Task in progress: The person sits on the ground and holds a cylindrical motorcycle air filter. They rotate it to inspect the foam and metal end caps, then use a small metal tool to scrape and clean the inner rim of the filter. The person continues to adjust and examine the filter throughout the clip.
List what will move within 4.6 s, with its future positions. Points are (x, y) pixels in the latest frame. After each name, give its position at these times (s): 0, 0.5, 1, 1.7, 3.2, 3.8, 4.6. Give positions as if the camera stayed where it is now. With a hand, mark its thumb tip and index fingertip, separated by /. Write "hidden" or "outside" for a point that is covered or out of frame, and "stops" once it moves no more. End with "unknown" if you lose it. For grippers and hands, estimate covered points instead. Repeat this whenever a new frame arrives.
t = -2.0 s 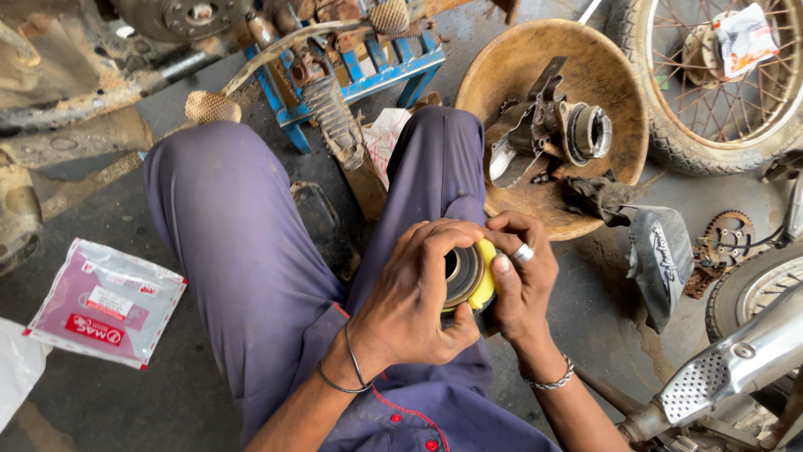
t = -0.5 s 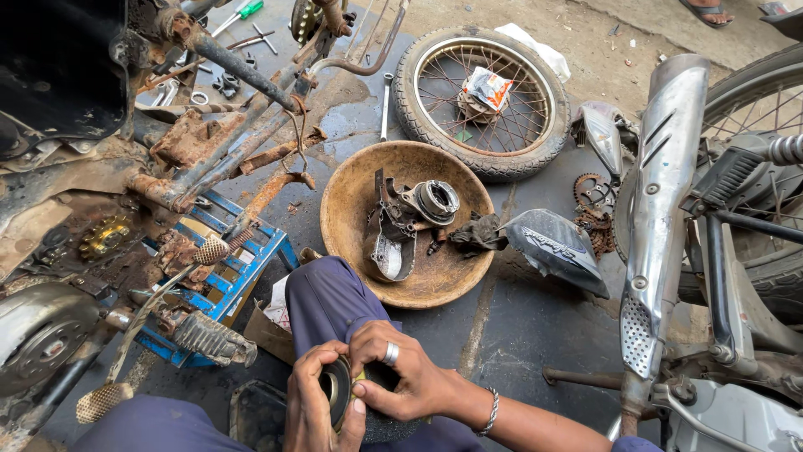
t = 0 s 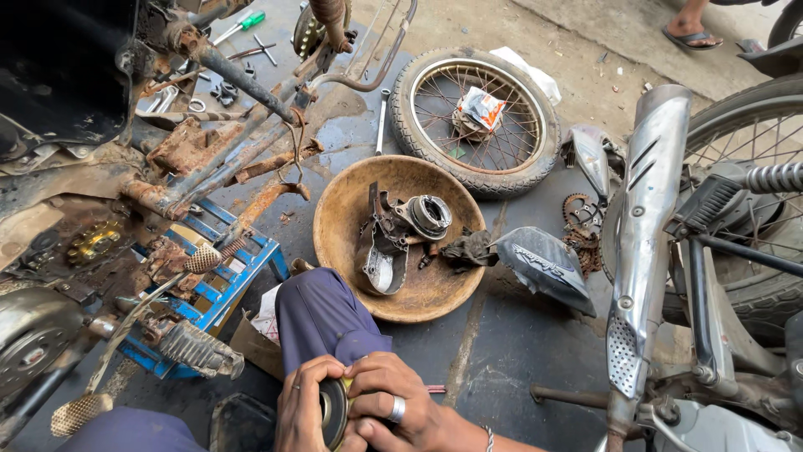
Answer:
cylindrical foam air filter with yellow rim: (335, 412) (332, 401) (335, 403) (374, 401) (348, 410) (340, 402) (338, 400)
left hand: (357, 417)/(334, 367) (358, 397)/(327, 366) (353, 404)/(311, 364) (380, 401)/(343, 361) outside/(309, 372) (372, 439)/(302, 368) (376, 446)/(305, 363)
right hand: (361, 424)/(358, 406) (369, 418)/(355, 407) (391, 422)/(356, 388) (400, 410)/(393, 342) (376, 377)/(352, 361) (385, 371)/(348, 329) (397, 365)/(344, 325)

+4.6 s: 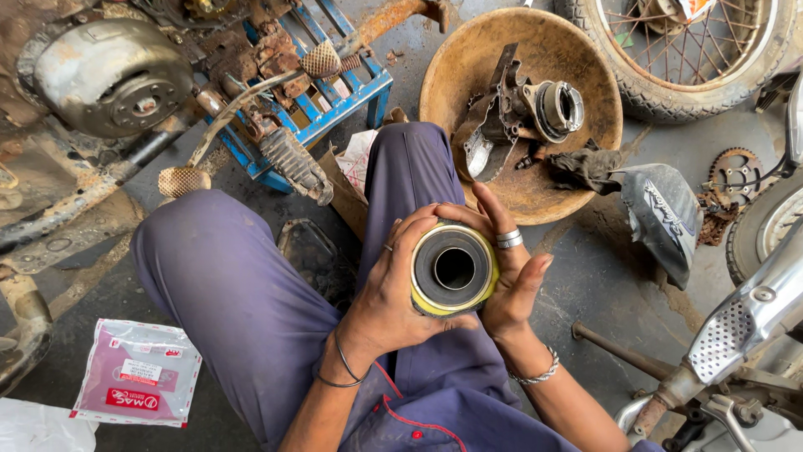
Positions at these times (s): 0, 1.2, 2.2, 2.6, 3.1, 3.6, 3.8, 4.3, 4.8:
cylindrical foam air filter with yellow rim: (453, 269) (422, 257) (422, 264) (417, 259) (420, 264) (419, 255) (417, 250) (412, 244) (417, 239)
left hand: (476, 329)/(431, 215) (414, 235)/(400, 203) (414, 244)/(402, 217) (405, 239)/(394, 213) (437, 345)/(380, 207) (441, 332)/(386, 201) (452, 299)/(383, 194) (440, 279)/(382, 192) (437, 300)/(375, 185)
right hand: (551, 261)/(477, 191) (480, 255)/(483, 264) (477, 275)/(467, 262) (510, 255)/(483, 222) (475, 274)/(451, 203) (461, 255)/(440, 204) (460, 252)/(445, 201) (451, 268)/(441, 194) (442, 254)/(443, 193)

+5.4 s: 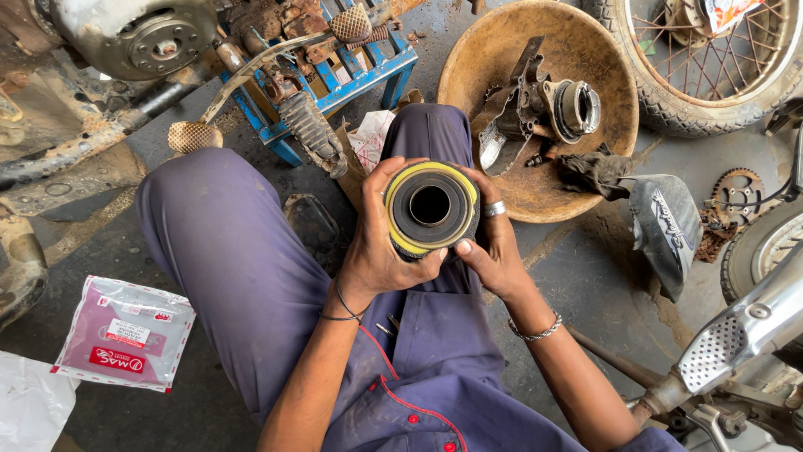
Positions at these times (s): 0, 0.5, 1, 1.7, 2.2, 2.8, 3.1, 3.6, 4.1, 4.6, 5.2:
cylindrical foam air filter with yellow rim: (432, 211) (435, 206) (435, 199) (319, 237) (361, 230) (397, 195) (394, 200) (396, 198) (404, 200) (400, 200) (406, 203)
small red-handled screwdriver: hidden hidden (485, 280) (500, 178) (500, 174) (490, 219) (450, 232) (443, 229) (450, 223) (437, 214) (457, 211)
left hand: (447, 246)/(402, 159) (441, 248)/(402, 155) (437, 231)/(410, 161) (266, 267)/(247, 160) (348, 266)/(303, 153) (413, 248)/(370, 157) (416, 255)/(372, 157) (422, 234)/(375, 161) (403, 232)/(377, 158) (401, 227)/(376, 158) (415, 235)/(382, 171)
right hand: (457, 244)/(466, 172) (458, 229)/(466, 164) (458, 250)/(463, 241) (497, 173)/(493, 162) (483, 155)/(475, 151) (507, 227)/(499, 237) (461, 240)/(478, 239) (451, 236)/(471, 242) (461, 226)/(492, 233) (445, 222)/(473, 216) (460, 218)/(486, 229)

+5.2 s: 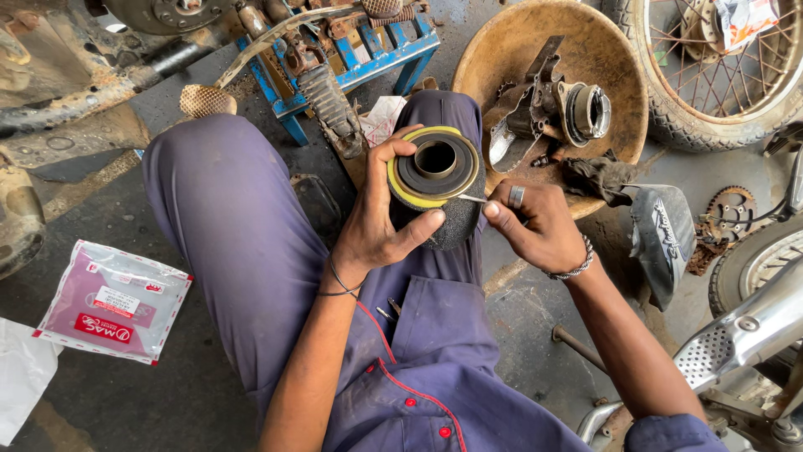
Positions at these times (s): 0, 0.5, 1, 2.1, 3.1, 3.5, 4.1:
small red-handled screwdriver: (479, 200) (461, 205) (466, 185) (460, 193) (459, 185) (461, 176) (458, 182)
left hand: (440, 219)/(412, 151) (431, 211)/(408, 147) (417, 210)/(404, 144) (428, 200)/(400, 154) (429, 192)/(399, 157) (425, 200)/(403, 159) (432, 190)/(405, 160)
right hand: (483, 206)/(506, 220) (471, 207)/(504, 220) (471, 188)/(502, 191) (467, 199)/(494, 194) (466, 190)/(500, 190) (468, 180)/(499, 183) (467, 188)/(497, 184)

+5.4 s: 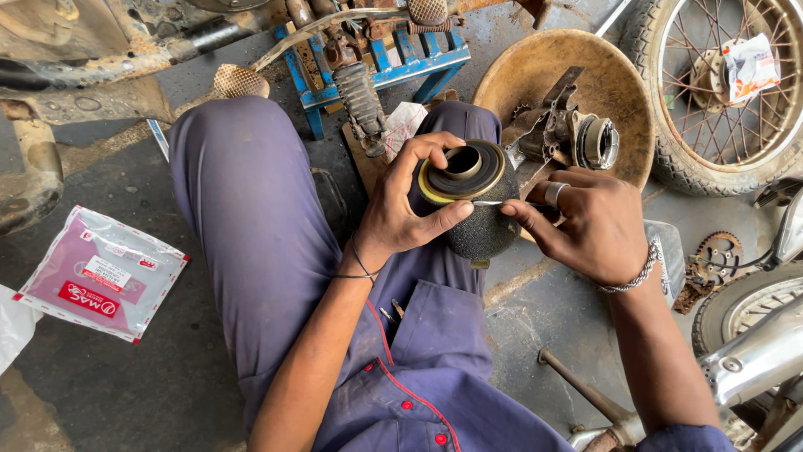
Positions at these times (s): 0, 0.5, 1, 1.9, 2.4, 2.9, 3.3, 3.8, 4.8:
cylindrical foam air filter with yellow rim: (469, 197) (468, 202) (448, 199) (444, 205) (443, 201) (446, 199) (444, 197) (447, 199) (454, 191)
small red-handled screwdriver: (497, 203) (498, 204) (496, 191) (481, 200) (495, 180) (478, 197) (485, 189) (475, 195) (489, 177)
left hand: (468, 206)/(441, 165) (473, 214)/(442, 162) (473, 217)/(455, 168) (453, 215)/(445, 176) (444, 211)/(436, 178) (452, 206)/(440, 171) (450, 206)/(437, 167) (447, 204)/(438, 167) (453, 195)/(454, 156)
right hand: (507, 212)/(551, 217) (506, 212)/(541, 208) (503, 199)/(519, 189) (485, 206)/(504, 196) (504, 186)/(521, 179) (486, 206)/(513, 192) (478, 193)/(511, 191) (479, 205)/(512, 205) (496, 184)/(516, 181)

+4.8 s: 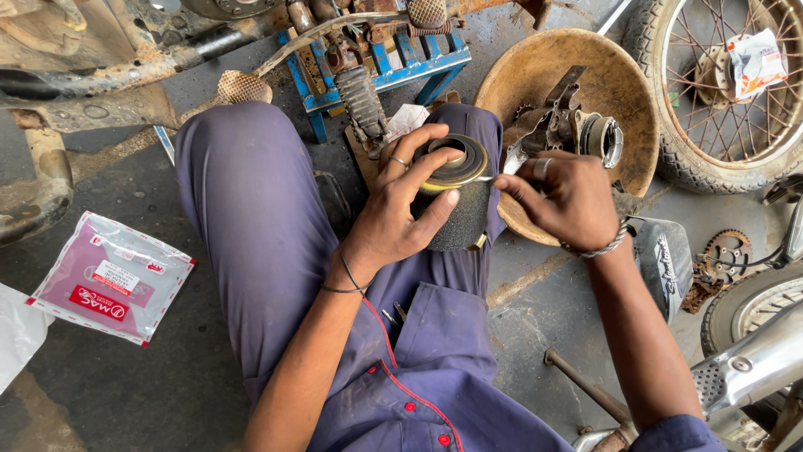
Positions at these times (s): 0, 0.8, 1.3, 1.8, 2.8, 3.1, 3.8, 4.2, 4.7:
cylindrical foam air filter with yellow rim: (454, 192) (456, 191) (459, 186) (464, 184) (458, 185) (476, 180) (494, 182) stops
small red-handled screwdriver: (489, 178) (482, 185) (495, 175) (493, 183) (488, 175) (521, 172) (520, 176) (528, 163) (519, 177)
left hand: (453, 197)/(454, 158) (463, 193)/(461, 154) (458, 195)/(457, 154) (466, 191)/(458, 153) (450, 188)/(456, 150) (487, 184)/(475, 135) (500, 180)/(491, 143) (489, 177)/(486, 141) (489, 177)/(489, 142)
right hand: (496, 185)/(516, 181) (491, 193)/(512, 184) (503, 181)/(522, 177) (501, 192)/(520, 186) (495, 182)/(516, 180) (534, 179)/(553, 174) (530, 180)/(549, 187) (534, 168)/(552, 164) (526, 185)/(548, 183)

